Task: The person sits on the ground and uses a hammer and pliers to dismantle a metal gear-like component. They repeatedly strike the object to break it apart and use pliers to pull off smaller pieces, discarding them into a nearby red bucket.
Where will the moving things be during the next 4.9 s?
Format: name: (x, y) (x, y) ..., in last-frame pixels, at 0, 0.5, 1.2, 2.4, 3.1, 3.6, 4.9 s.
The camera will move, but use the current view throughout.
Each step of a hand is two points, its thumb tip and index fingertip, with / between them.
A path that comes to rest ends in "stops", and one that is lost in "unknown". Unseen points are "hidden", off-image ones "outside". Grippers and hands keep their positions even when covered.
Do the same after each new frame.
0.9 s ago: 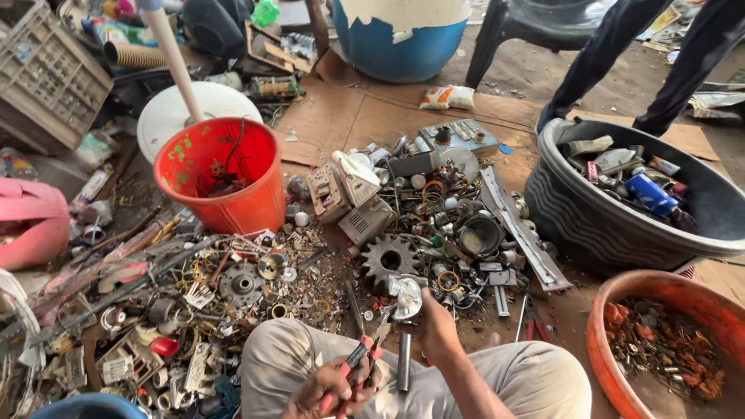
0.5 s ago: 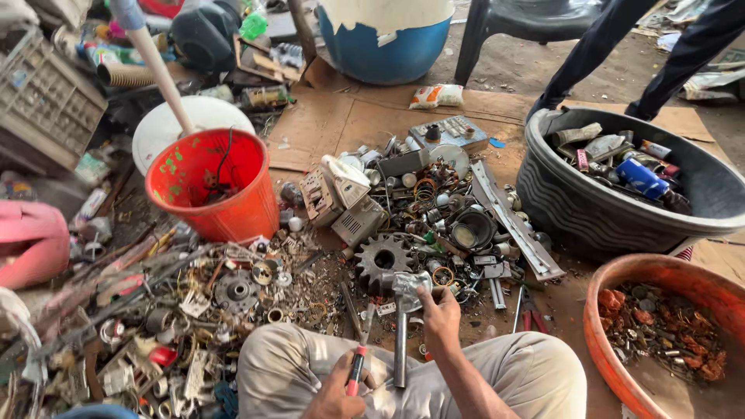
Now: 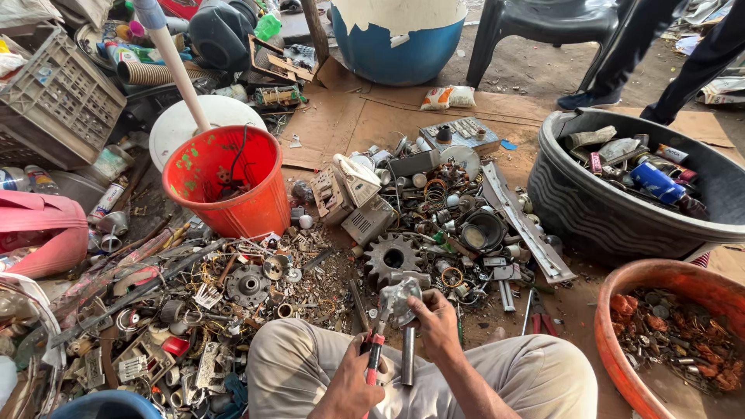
red and black handled pliers: (375, 349) (374, 347) (395, 337) (398, 346) (398, 347) (393, 345) (407, 342)
silver metal component with tube shaft: (404, 308) (404, 306) (410, 296) (406, 293) stops
left hand: (375, 386)/(377, 372) (380, 369)/(367, 328) (395, 370)/(384, 341) (412, 379)/(405, 363) (411, 387)/(410, 363) (404, 378)/(405, 360) (420, 381)/(416, 368)
right hand: (412, 298)/(412, 301) (415, 294)/(412, 297) (425, 278)/(412, 283) (413, 277)/(408, 288) (403, 279)/(402, 281) (409, 279)/(397, 286) (417, 272)/(416, 277)

